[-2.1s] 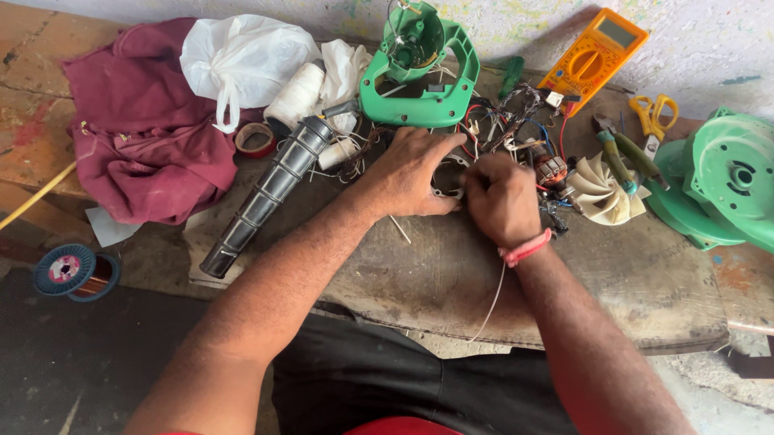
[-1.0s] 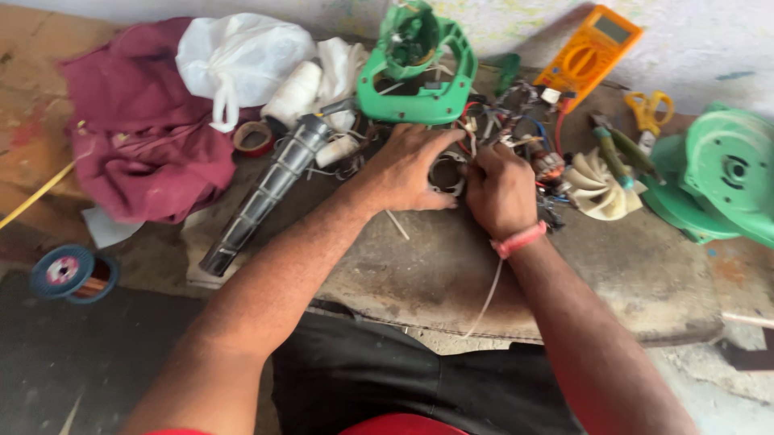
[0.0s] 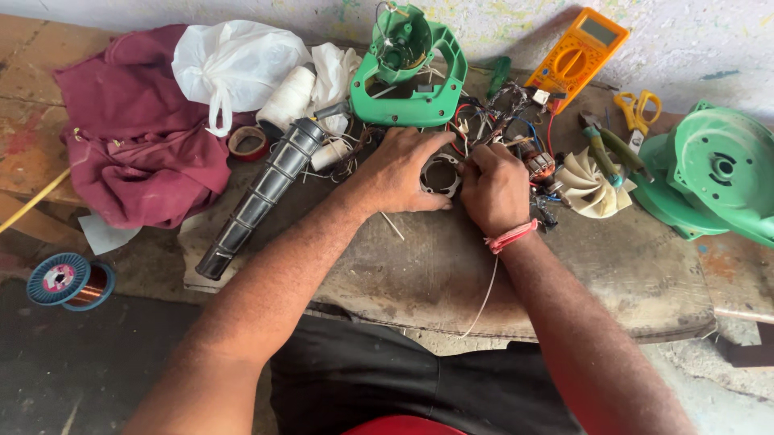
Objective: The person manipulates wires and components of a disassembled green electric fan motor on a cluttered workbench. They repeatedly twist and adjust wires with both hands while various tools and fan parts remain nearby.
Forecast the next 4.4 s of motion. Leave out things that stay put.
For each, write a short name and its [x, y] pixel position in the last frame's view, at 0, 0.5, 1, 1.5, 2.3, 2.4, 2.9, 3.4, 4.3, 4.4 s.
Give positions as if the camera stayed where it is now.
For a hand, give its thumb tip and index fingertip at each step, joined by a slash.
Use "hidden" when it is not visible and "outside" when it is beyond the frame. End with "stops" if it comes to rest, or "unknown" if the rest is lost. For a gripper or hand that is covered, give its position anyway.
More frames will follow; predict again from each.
small piece of sandpaper: hidden hidden hidden hidden [463, 170] [477, 166] [473, 169] [453, 183] [463, 164] [485, 164]
right hand: [469, 170]/[476, 173] [458, 179]/[458, 183] [461, 172]/[471, 175] [461, 178]/[461, 178] [468, 170]/[473, 171] [492, 157]/[497, 158] [473, 166]/[484, 163] [455, 178]/[466, 178] [468, 159]/[477, 160] [500, 148]/[505, 156]

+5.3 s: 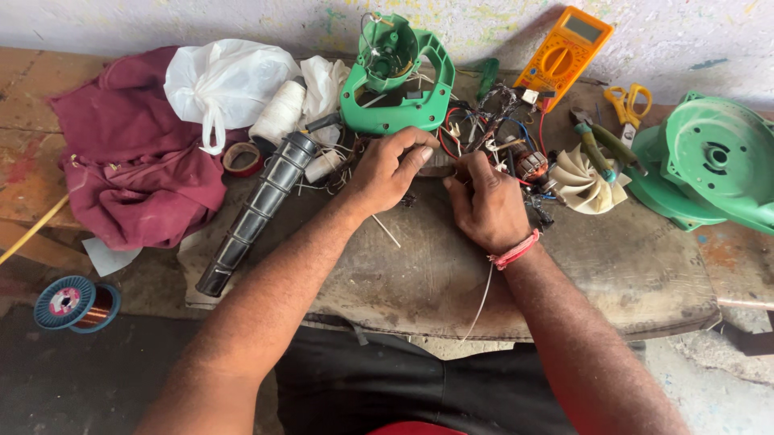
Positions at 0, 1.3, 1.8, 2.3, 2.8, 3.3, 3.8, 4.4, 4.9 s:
left hand: [430, 150]/[435, 145] [431, 169]/[431, 112] [427, 176]/[414, 99] [431, 173]/[417, 106] stops
right hand: [452, 179]/[461, 165] [467, 156]/[450, 150] [449, 176]/[429, 163] [464, 166]/[439, 146] [450, 165]/[434, 146] [438, 170]/[432, 146] [441, 154]/[421, 149] [449, 162]/[434, 145] [458, 170]/[443, 147]

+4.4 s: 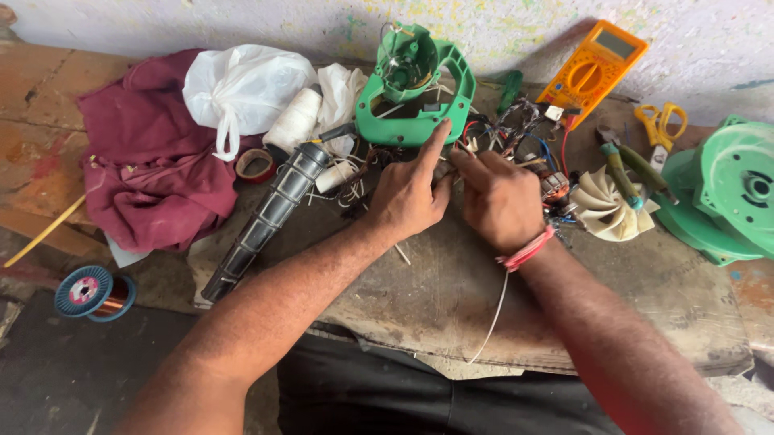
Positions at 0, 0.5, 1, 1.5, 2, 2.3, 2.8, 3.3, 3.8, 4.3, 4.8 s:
metal motor stator ring with wires: [445, 172] [447, 174] [445, 173] [444, 176] [448, 177] [443, 174] [454, 171] [457, 167] [453, 167] [442, 168] [429, 177]
small piece of sandpaper: hidden hidden hidden [449, 171] [454, 173] [449, 170] [489, 143] [470, 157] [477, 150] [452, 159] [455, 159]
left hand: [445, 181]/[439, 117] [446, 184]/[442, 118] [447, 184]/[446, 118] [445, 189]/[448, 121] [443, 186]/[449, 121] [446, 188]/[449, 119] [471, 189]/[459, 124] [463, 178]/[458, 159] [456, 178]/[451, 163] [448, 175]/[450, 156] [442, 181]/[446, 165]
right hand: [470, 177]/[456, 158] [479, 185]/[466, 161] [472, 186]/[459, 162] [458, 185]/[446, 170] [462, 184]/[446, 172] [460, 183]/[452, 170] [498, 154]/[493, 147] [483, 177]/[485, 167] [487, 153]/[488, 149] [470, 174]/[458, 149] [463, 199]/[444, 182]

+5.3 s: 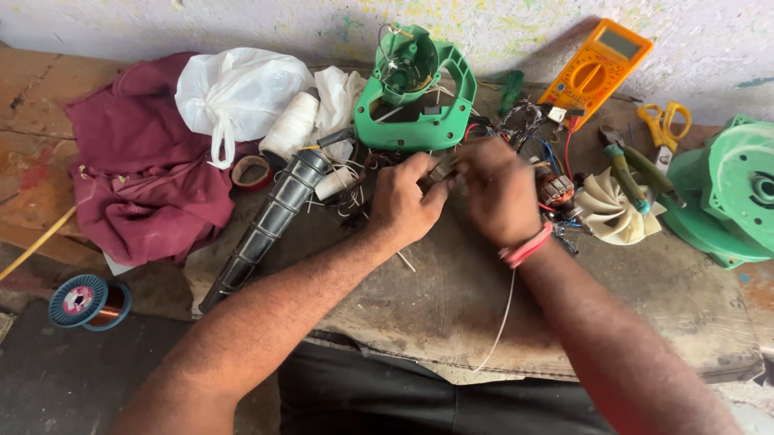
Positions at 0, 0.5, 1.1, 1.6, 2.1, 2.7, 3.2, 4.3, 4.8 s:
metal motor stator ring with wires: [438, 173] [431, 172] [432, 171] [434, 170] [424, 181] [439, 173] [423, 178] [435, 169] [423, 176]
right hand: [469, 171]/[455, 154] [460, 176]/[450, 167] [459, 168]/[453, 157] [461, 167]/[456, 158] [453, 191]/[443, 186] [464, 166]/[459, 159] [456, 188]/[446, 182] [462, 166]/[454, 156] [454, 188]/[439, 177]

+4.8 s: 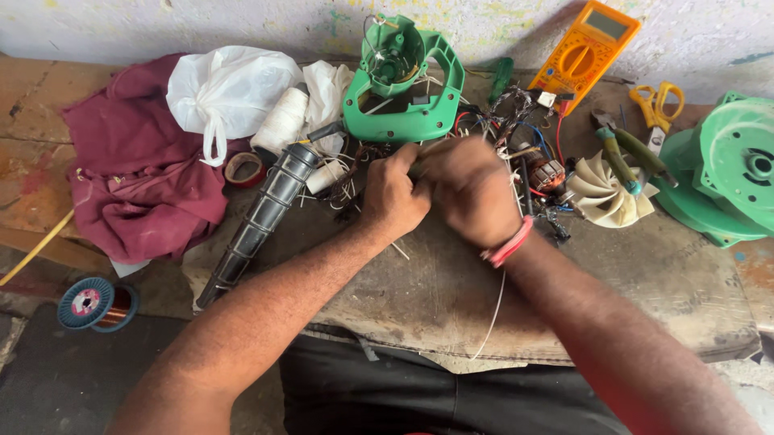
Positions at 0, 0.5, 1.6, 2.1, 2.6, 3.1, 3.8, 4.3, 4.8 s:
small piece of sandpaper: hidden hidden hidden hidden [433, 152] [446, 146] [448, 146] [450, 146] [430, 154]
right hand: [447, 179]/[430, 168] [444, 186]/[430, 178] [444, 185]/[426, 176] [443, 185]/[427, 175] [447, 162]/[444, 155] [453, 155]/[447, 148] [448, 172]/[433, 167] [456, 155]/[447, 144] [447, 164]/[441, 160]

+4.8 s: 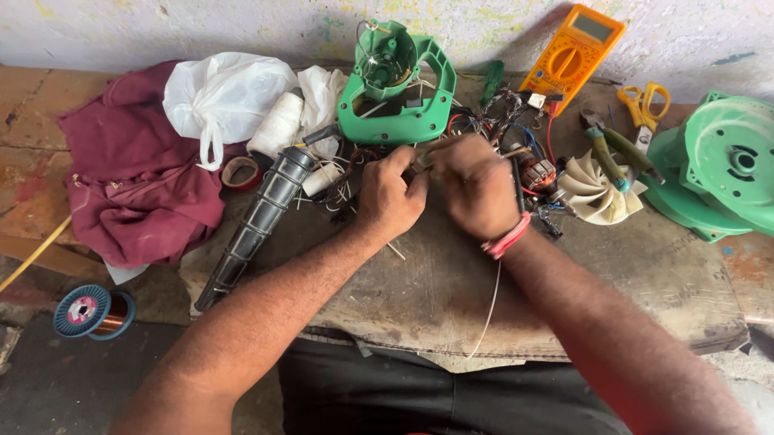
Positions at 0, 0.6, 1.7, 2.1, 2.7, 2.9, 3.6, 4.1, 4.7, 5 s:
metal motor stator ring with wires: [418, 163] [417, 165] [437, 165] [431, 173] [428, 170] [418, 175] [419, 174] [420, 168] [419, 167] [416, 175]
small piece of sandpaper: [427, 156] hidden [473, 148] [446, 153] [445, 156] [444, 156] [438, 158] [435, 159] [439, 155] [441, 153]
left hand: [426, 171]/[425, 161] [425, 172]/[419, 166] [445, 176]/[431, 161] [449, 180]/[428, 166] [441, 173]/[427, 172] [432, 175]/[428, 164] stops
right hand: [444, 166]/[438, 161] [441, 171]/[437, 165] [481, 141]/[478, 142] [459, 158]/[453, 155] [455, 160]/[449, 151] [447, 189]/[429, 177] [448, 189]/[430, 178] [451, 173]/[442, 166] [450, 180]/[433, 171] [446, 187]/[430, 179]

